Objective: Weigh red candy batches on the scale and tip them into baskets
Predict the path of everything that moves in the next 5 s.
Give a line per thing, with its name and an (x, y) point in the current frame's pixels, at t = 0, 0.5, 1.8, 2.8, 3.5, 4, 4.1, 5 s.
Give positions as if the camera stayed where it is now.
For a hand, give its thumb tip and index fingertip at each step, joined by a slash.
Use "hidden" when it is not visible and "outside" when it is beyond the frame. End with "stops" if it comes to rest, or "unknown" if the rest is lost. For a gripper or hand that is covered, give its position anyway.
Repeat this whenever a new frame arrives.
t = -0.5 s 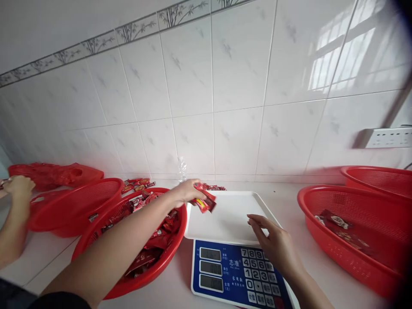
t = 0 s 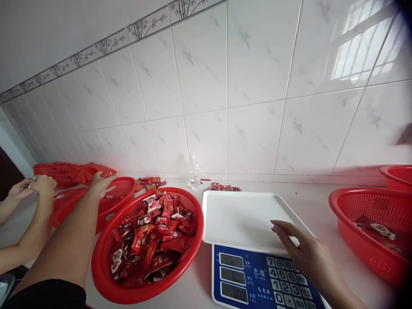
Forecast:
bunch of bright red candy packets: hidden hidden (190, 186) (252, 216) (250, 223) stops
dark red candy packet: hidden hidden hidden hidden hidden (173, 205) (173, 201) (245, 212)
left hand: (119, 171)/(105, 170) (137, 173)/(130, 176) (193, 193)/(198, 186) (269, 238)/(252, 205) (234, 192)/(233, 194) (175, 213)/(176, 205) (175, 207)/(176, 200) (284, 236)/(272, 216)
right hand: (274, 228)/(271, 225) (274, 228)/(270, 226) (276, 229)/(270, 226) (270, 234)/(260, 227) (277, 228)/(268, 221) (274, 229)/(268, 224) (274, 229)/(268, 224) (280, 235)/(266, 227)

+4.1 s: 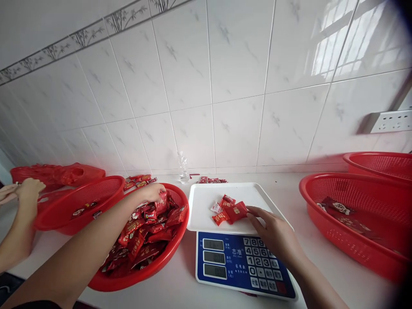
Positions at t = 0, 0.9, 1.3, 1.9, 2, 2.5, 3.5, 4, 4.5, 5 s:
dark red candy packet: (162, 197) (227, 202) (222, 205) (219, 197) stops
maroon candy packet with white print: hidden hidden hidden hidden hidden hidden hidden hidden (172, 201) (217, 219)
left hand: (163, 202)/(164, 195) (257, 219)/(250, 203) (243, 228)/(236, 199) (227, 191)/(225, 183) (212, 188)/(212, 186) (180, 223)/(186, 204) (178, 220)/(178, 220) unknown
right hand: (250, 214)/(246, 210) (255, 218)/(243, 213) (252, 216)/(245, 208) (252, 214)/(245, 207) (252, 214)/(245, 207) (250, 213)/(245, 208) (250, 214)/(245, 210) (249, 215)/(245, 209) (250, 214)/(245, 209) (247, 231)/(241, 227)

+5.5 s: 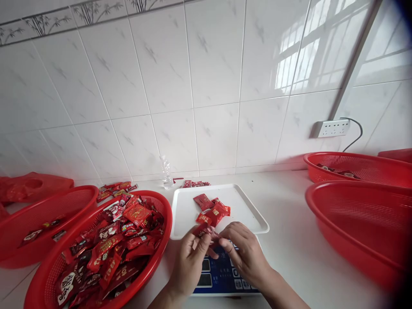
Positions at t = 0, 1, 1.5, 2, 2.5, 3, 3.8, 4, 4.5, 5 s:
bunch of bright red candy packets: (214, 213) (214, 213) (211, 212) (232, 190) (263, 200) (315, 217) stops
dark red candy packet: (203, 202) (203, 202) (203, 202) (203, 202) (203, 202) (203, 202) (205, 193) (214, 183) (216, 189) (209, 197)
maroon candy packet with white print: (209, 234) (198, 212) (200, 212) (205, 212) (205, 212) (201, 210) (199, 195) (208, 185) (206, 203) (205, 201)
left hand: (207, 232)/(211, 232) (203, 245)/(195, 218) (206, 254)/(201, 226) (205, 250)/(201, 224) (211, 261)/(208, 235) (209, 258)/(209, 235) (209, 253)/(212, 235) (210, 254)/(213, 238) (212, 256)/(216, 240) (215, 257)/(221, 247)
right hand: (223, 238)/(221, 242) (203, 205)/(200, 196) (208, 222)/(205, 200) (230, 181)/(233, 191) (276, 197)/(276, 187) (201, 219)/(201, 195) (200, 195)/(202, 196) (208, 188)/(211, 191) (200, 205)/(206, 201) (200, 207)/(202, 199)

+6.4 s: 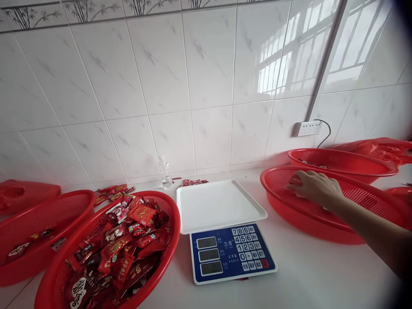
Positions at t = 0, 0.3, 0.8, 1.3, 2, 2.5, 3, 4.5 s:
small bunch of red and brown candy packets: hidden hidden hidden hidden (162, 218) (150, 201) (189, 194) (223, 205)
right hand: (281, 178)/(292, 180) (257, 187)/(260, 176) (224, 213)/(221, 206) (234, 203)/(230, 203) (233, 203)/(230, 204) (234, 203)/(230, 204) (235, 202)/(231, 202) (232, 208)/(224, 206)

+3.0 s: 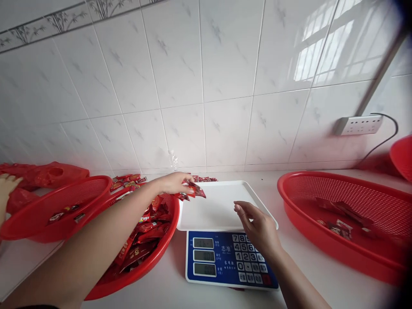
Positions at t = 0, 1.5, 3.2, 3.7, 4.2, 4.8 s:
small bunch of red and brown candy packets: (192, 191) (227, 206) (230, 201) stops
long red and white candy packet: hidden hidden hidden hidden (159, 197) (174, 194)
left hand: (194, 193)/(194, 190) (223, 214)/(227, 207) (171, 188)/(170, 185) (174, 185)/(174, 183) (154, 205)/(157, 200) (177, 184)/(180, 177)
right hand: (237, 206)/(234, 206) (234, 212)/(226, 209) (236, 209)/(232, 204) stops

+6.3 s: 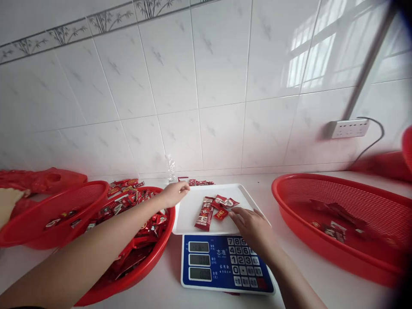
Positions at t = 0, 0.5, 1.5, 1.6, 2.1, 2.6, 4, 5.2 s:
small bunch of red and brown candy packets: (223, 206) (223, 206) (223, 206) (223, 206) (223, 206) (223, 206) (225, 208) (209, 215)
long red and white candy packet: (205, 214) (205, 214) (205, 214) (205, 214) (205, 214) (205, 214) (203, 207) (201, 204)
red candy packet with white label: hidden hidden (162, 207) (162, 206) (182, 197) (213, 201) (212, 196) (212, 196)
left hand: (187, 193)/(190, 193) (164, 208)/(160, 210) (162, 205)/(166, 209) (162, 202)/(164, 207) (182, 186)/(183, 187) (228, 202)/(221, 192) (236, 209)/(230, 200) (199, 269)/(198, 245)
right hand: (231, 212)/(229, 213) (230, 214)/(229, 210) (230, 215)/(229, 211) (231, 215)/(229, 211) (231, 215)/(229, 210) (234, 213)/(230, 204) (239, 209)/(232, 204) (209, 217)/(212, 205)

